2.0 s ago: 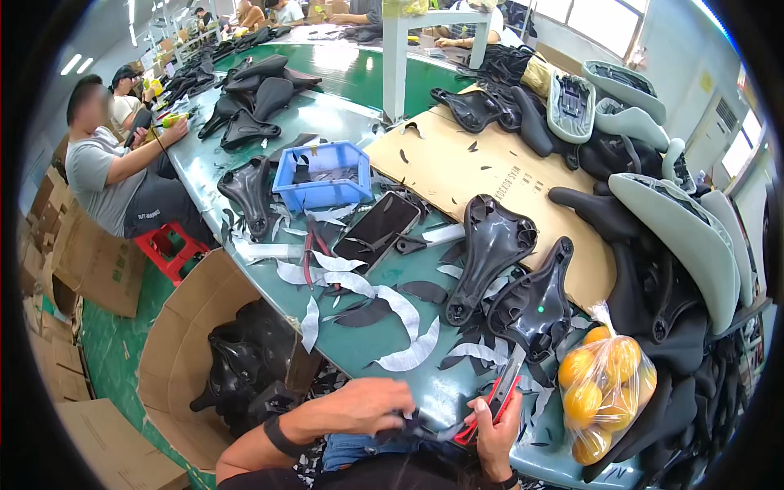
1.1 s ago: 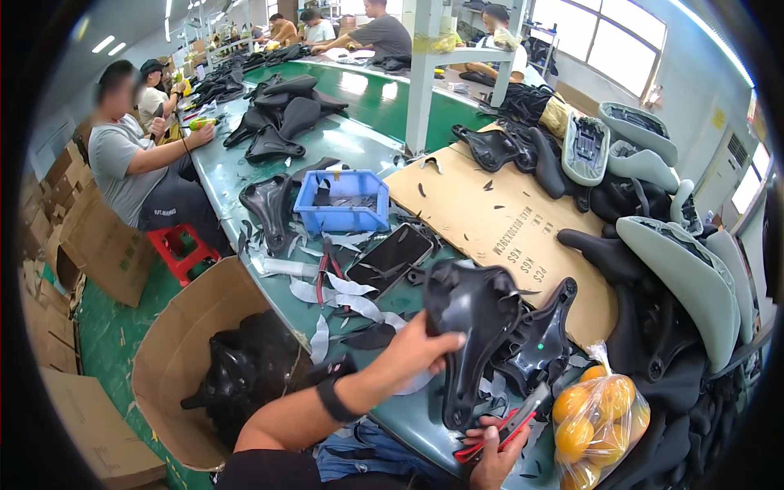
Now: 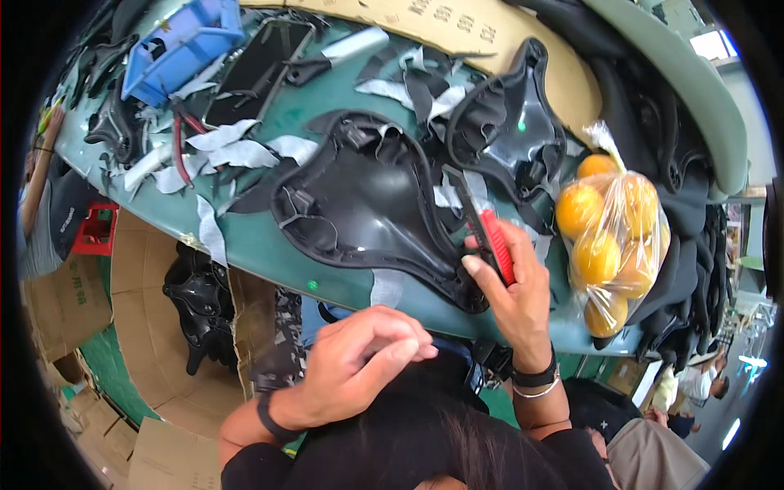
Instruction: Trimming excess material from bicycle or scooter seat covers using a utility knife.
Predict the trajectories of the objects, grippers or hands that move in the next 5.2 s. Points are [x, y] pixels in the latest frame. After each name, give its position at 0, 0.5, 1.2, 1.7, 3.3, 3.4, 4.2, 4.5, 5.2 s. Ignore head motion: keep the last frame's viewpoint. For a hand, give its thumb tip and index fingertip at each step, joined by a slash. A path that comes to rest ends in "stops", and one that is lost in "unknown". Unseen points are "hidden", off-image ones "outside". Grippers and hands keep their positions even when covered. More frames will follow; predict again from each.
red utility knife: [488, 235] [458, 250] [440, 279] [508, 286] [462, 298] [461, 306] [446, 299] [474, 284] [435, 304]
black bicycle saddle: [374, 211] [377, 210] [379, 210] [373, 211] [346, 248] [347, 250] [352, 254] [347, 244] [345, 269]
left hand: [411, 345]/[411, 337] [374, 287]/[365, 230] [354, 286]/[349, 233] [354, 281]/[334, 217] [395, 266]/[384, 267] [393, 264]/[383, 263] [258, 80]/[272, 76] [331, 248]/[322, 190] [332, 284]/[307, 261]
right hand: [469, 264]/[486, 222] [466, 293]/[466, 241] [475, 316]/[446, 276] [509, 322]/[508, 272] [470, 332]/[459, 295] [466, 338]/[460, 297] [438, 320]/[461, 271] [470, 310]/[479, 259] [432, 335]/[448, 282]

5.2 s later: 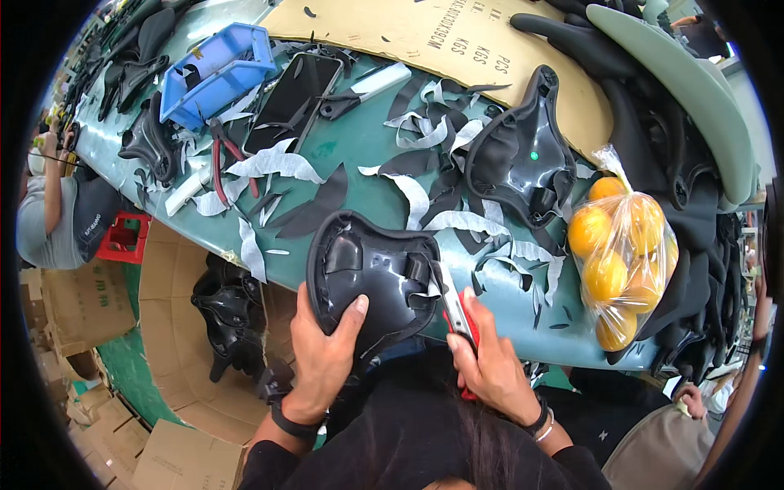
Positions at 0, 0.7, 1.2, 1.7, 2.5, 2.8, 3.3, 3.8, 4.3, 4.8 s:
red utility knife: [456, 316] [461, 266] [472, 215] [501, 248] [480, 282] [486, 295] [494, 272] [481, 301] [441, 291] [463, 244]
black bicycle saddle: [374, 284] [375, 295] [419, 296] [414, 304] [413, 307] [409, 307] [421, 299] [416, 278] [365, 273] hidden
left hand: [362, 297]/[339, 277] [363, 320]/[330, 283] [394, 343]/[369, 343] [432, 283]/[439, 267] [426, 282]/[423, 271] [427, 272]/[412, 273] [449, 205]/[453, 225] [278, 149]/[296, 160] [361, 319]/[338, 287] [151, 207]/[179, 169]
right hand: [452, 344]/[467, 295] [445, 314]/[449, 257] [465, 259]/[465, 218] [491, 286]/[501, 228] [501, 318]/[493, 252] [502, 335]/[488, 273] [497, 307]/[498, 247] [480, 341]/[493, 289] [403, 308]/[433, 271] [479, 275]/[485, 238]

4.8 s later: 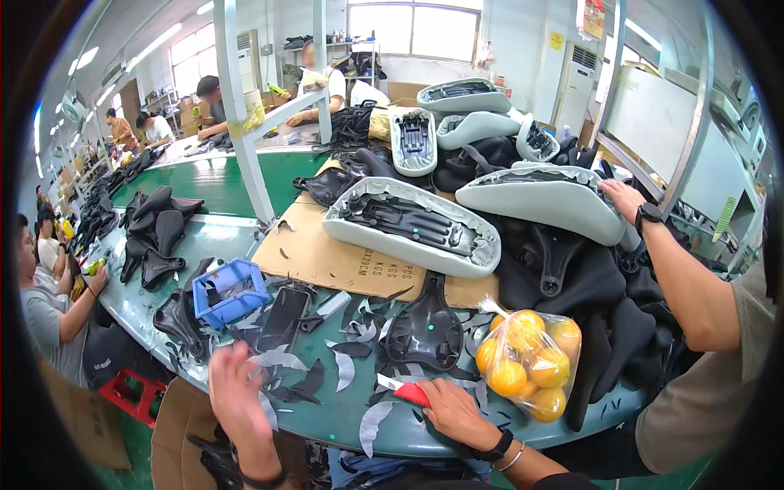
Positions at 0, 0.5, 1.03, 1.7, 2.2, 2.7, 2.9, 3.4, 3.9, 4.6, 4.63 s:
red utility knife: [409, 392] [422, 399] [436, 396] [426, 401] [422, 404] [428, 397] [434, 396] [436, 397] [441, 398] [431, 394] [430, 395]
long grey scooter seat: [413, 225] [404, 232] [320, 192] [285, 243] stops
long grey scooter seat: [541, 198] [541, 198] [541, 198] [541, 198] [525, 188] [345, 124] [306, 149] [299, 167] [307, 168] stops
grey scooter seat with bolts: hidden [540, 154] [540, 154] [540, 154] [540, 154] [540, 154] [540, 154] [540, 154] [385, 185] [374, 204] [375, 206]
left hand: [219, 361]/[230, 348] [394, 244]/[391, 251] [303, 168]/[295, 162] [435, 183]/[434, 144] [506, 225]/[505, 196] [371, 148]/[359, 135] [333, 165]/[324, 155] [322, 171]/[311, 164] [367, 170]/[340, 166] [361, 218]/[326, 206] [364, 221]/[330, 206]
right hand: [428, 410]/[422, 384] [429, 416]/[426, 394] [442, 409]/[445, 388] [432, 411]/[437, 391] [439, 409]/[440, 394] [437, 405]/[438, 387] [439, 404]/[439, 386] [441, 397]/[442, 379] [439, 408]/[440, 388] stops

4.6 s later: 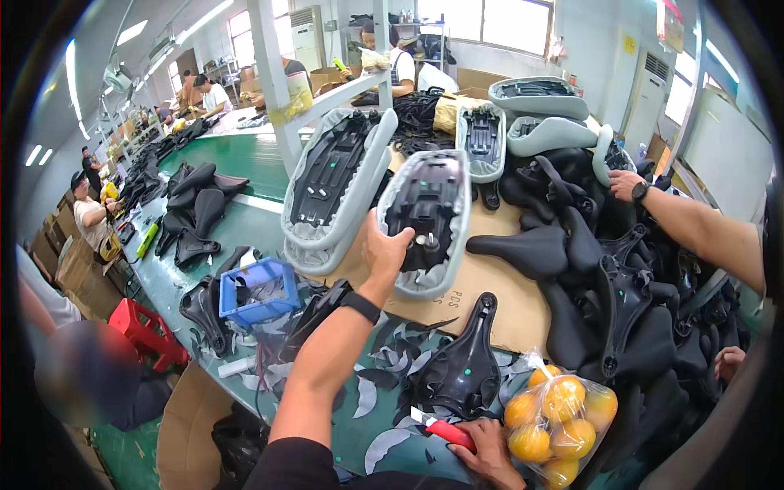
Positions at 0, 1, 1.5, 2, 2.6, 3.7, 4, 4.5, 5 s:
red utility knife: [447, 431] [454, 431] [442, 433] [446, 440] [453, 428] [451, 428] [468, 437] [462, 422] [461, 410]
black bicycle saddle with green dot: [463, 367] [463, 367] [463, 367] [463, 367] [463, 367] [463, 367] [463, 363] [443, 323] [443, 324]
grey scooter seat with bolts: [424, 223] [322, 139] stops
small grey scooter seat: [614, 159] [614, 159] [614, 159] [413, 223] [426, 212] [432, 182] [424, 166] stops
left hand: [410, 232]/[374, 209] [297, 141]/[261, 136] [279, 135]/[265, 130] [401, 248]/[366, 242] [405, 223]/[400, 222] [472, 170]/[467, 167] [458, 339]/[448, 317] [424, 316]/[405, 302] [420, 328]/[405, 315]
right hand: [449, 448]/[458, 427] [455, 447]/[462, 428] [445, 448]/[452, 426] [448, 457]/[457, 434] [443, 447]/[464, 421] [451, 443]/[458, 423] [449, 446]/[472, 428] [446, 429]/[452, 418] [442, 416]/[449, 411]

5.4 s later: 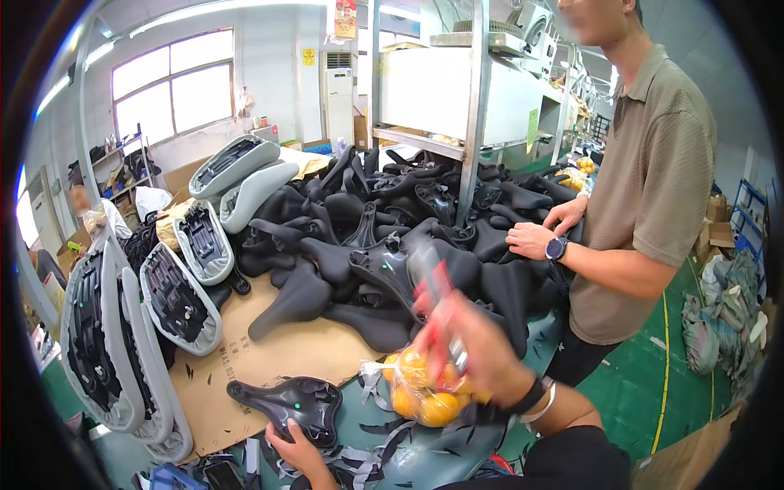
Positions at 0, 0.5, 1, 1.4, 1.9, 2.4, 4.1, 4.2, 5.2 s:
red utility knife: [435, 300] [508, 198] [406, 421] [381, 471] [300, 449] [274, 425] [281, 428] [280, 429] [329, 462]
left hand: [288, 422]/[271, 424] [291, 423]/[274, 423] [296, 420]/[278, 423] [285, 419]/[276, 420] [280, 430]/[267, 425] [289, 428]/[268, 421] [295, 429]/[272, 421] [294, 429]/[271, 422] [281, 439]/[260, 433]
right hand: [454, 299]/[422, 311] [513, 175]/[509, 186] [410, 436]/[398, 433] [379, 485]/[373, 476] [288, 432]/[277, 440] [262, 403]/[262, 419] [266, 408]/[270, 423] [266, 409]/[270, 423] [320, 460]/[302, 456]

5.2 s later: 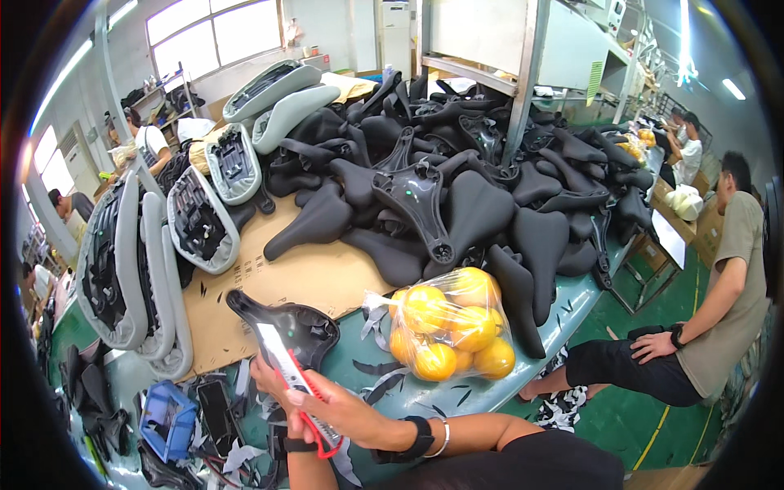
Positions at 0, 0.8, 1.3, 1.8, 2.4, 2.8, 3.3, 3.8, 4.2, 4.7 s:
red utility knife: [303, 394] [419, 397] [394, 423] [418, 431] [445, 410] [406, 414] [383, 419] [411, 420] [429, 442] [400, 433]
black bicycle saddle with green dot: [292, 333] [349, 457] [343, 437] [340, 436] [328, 443] [324, 446] [323, 451] [321, 457] [325, 455] [328, 455]
left hand: [274, 364]/[257, 355] [347, 438]/[349, 423] [369, 465]/[345, 440] [374, 456]/[351, 434] [270, 470]/[288, 464] [323, 453]/[305, 439] [365, 439]/[361, 447] [366, 447]/[364, 450] [349, 455]/[354, 455] [263, 416]/[275, 415]
right hand: [291, 390]/[280, 384] [425, 415]/[424, 396] [413, 438]/[385, 416] [444, 446]/[415, 425] [449, 431]/[429, 405] [407, 438]/[398, 417] [396, 433]/[375, 408] [433, 422]/[393, 426] [450, 453]/[419, 433] [411, 449]/[396, 417]

